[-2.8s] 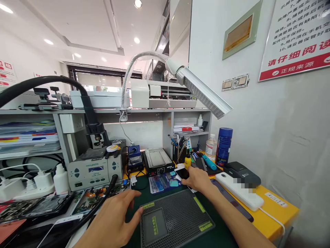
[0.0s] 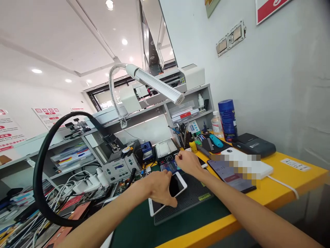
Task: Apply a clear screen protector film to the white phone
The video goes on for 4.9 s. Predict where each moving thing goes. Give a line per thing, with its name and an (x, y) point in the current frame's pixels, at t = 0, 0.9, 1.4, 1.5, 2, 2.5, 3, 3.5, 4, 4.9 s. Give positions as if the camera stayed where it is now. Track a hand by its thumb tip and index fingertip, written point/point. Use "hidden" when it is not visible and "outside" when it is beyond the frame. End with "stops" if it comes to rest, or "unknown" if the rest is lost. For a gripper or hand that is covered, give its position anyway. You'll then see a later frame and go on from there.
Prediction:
second white-framed phone: (202, 163) (202, 163) (202, 163) (202, 163) (202, 163) (202, 163) (196, 156) (187, 140) (193, 132) (187, 155)
white cleaning wipe: hidden hidden hidden hidden hidden hidden hidden (185, 161) (189, 161) (158, 172)
left hand: (175, 205)/(169, 184) (172, 188)/(170, 175) (148, 169)/(149, 175) (147, 169)/(149, 176) (150, 176)/(151, 183) (150, 179)/(152, 184) (151, 180)/(153, 184) (153, 178)/(155, 181) (181, 163)/(188, 161) (153, 162)/(153, 166)
right hand: (178, 156)/(180, 162) (177, 154)/(181, 161) (180, 147)/(188, 155) (181, 146)/(189, 154) (184, 148)/(183, 148) (186, 147)/(187, 146) (189, 166)/(191, 154) (183, 148)/(187, 136) (188, 137)/(196, 128) (188, 163)/(188, 151)

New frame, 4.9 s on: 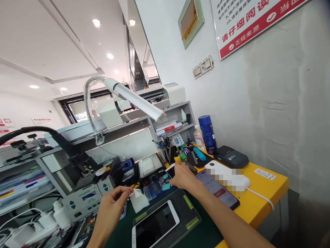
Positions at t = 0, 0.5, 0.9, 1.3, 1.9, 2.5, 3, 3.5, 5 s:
second white-framed phone: (172, 172) (172, 176) (172, 177) (179, 180) stops
white cleaning wipe: (138, 200) (117, 213) (120, 213) (125, 230) (140, 209) (126, 244) (140, 230) outside (155, 211)
left hand: (132, 188)/(133, 192) (118, 199)/(120, 203) (118, 202)/(121, 202) (122, 214)/(126, 205) (114, 211)/(120, 209) (111, 206)/(117, 202) (112, 193)/(116, 189) (114, 193)/(117, 189) (103, 202)/(108, 200)
right hand: (173, 182)/(173, 168) (173, 186)/(176, 173) (170, 183)/(173, 171) (133, 224)/(133, 217) (142, 205)/(140, 207) outside/(128, 247) outside/(143, 228) outside/(125, 245) (147, 236)/(160, 205)

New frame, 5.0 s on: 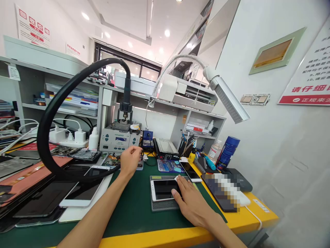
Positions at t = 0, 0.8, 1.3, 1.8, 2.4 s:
white cleaning wipe: (178, 179) (181, 189) stops
torn white wipe wrapper: hidden hidden (152, 159) (158, 164) (161, 162)
left hand: (140, 150)/(142, 151) (156, 161)/(153, 166) (149, 148)/(151, 151) (154, 150)/(155, 149) (157, 156)/(154, 160)
right hand: (172, 191)/(177, 178) (172, 210)/(175, 189) (175, 212)/(176, 188) stops

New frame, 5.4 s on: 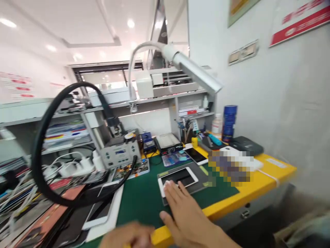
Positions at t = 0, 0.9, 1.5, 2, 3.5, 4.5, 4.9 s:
white cleaning wipe: (167, 185) (182, 168) (157, 181) (175, 177) (186, 183) (178, 170) (158, 179)
left hand: (144, 220)/(146, 217) (154, 166)/(157, 169) (153, 167)/(156, 170) stops
right hand: (161, 214)/(162, 188) (179, 184)/(181, 167) (149, 201)/(157, 180) (172, 193)/(174, 176) (183, 208)/(183, 183) (171, 185)/(178, 168) (150, 198)/(157, 178)

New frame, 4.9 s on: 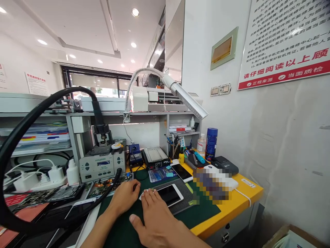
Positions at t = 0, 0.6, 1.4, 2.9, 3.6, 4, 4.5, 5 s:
white phone with black screen: (166, 196) (166, 196) (166, 196) (160, 201) (163, 198) stops
white cleaning wipe: (142, 196) (144, 213) (174, 191) (179, 197) (150, 211) (142, 197) (170, 185) (179, 195)
left hand: (138, 185)/(140, 189) (138, 184)/(140, 188) (141, 184)/(143, 189) (148, 220)/(150, 189) (135, 199)/(145, 184) (135, 192)/(142, 182) (136, 189)/(142, 183) (133, 183)/(137, 180)
right hand: (132, 218)/(142, 194) (132, 246)/(140, 212) (170, 210)/(173, 192) (176, 222)/(178, 197) outside/(146, 214) (131, 223)/(142, 196) (165, 198)/(170, 184) (180, 206)/(174, 196)

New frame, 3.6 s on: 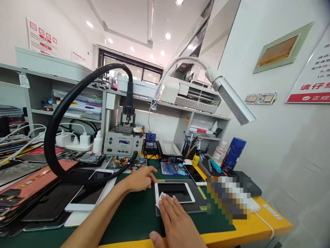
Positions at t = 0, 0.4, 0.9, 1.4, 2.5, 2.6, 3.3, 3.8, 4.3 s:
white cleaning wipe: (160, 200) (155, 185) (184, 183) (190, 195) (186, 175) (193, 163) (198, 169) (195, 175) (195, 175)
left hand: (148, 184)/(158, 174) (149, 178)/(156, 171) (151, 175)/(155, 171) (149, 168)/(152, 167) (132, 154)/(138, 154) (136, 156)/(141, 158) (142, 160)/(146, 162) (142, 160)/(146, 163) (146, 164)/(150, 168)
right hand: (149, 233)/(156, 202) (145, 205)/(154, 184) (178, 194)/(182, 182) (192, 207)/(184, 195) (185, 169)/(180, 167) (193, 157)/(189, 155) (200, 164)/(196, 162) (185, 148)/(182, 148) (175, 156)/(176, 153)

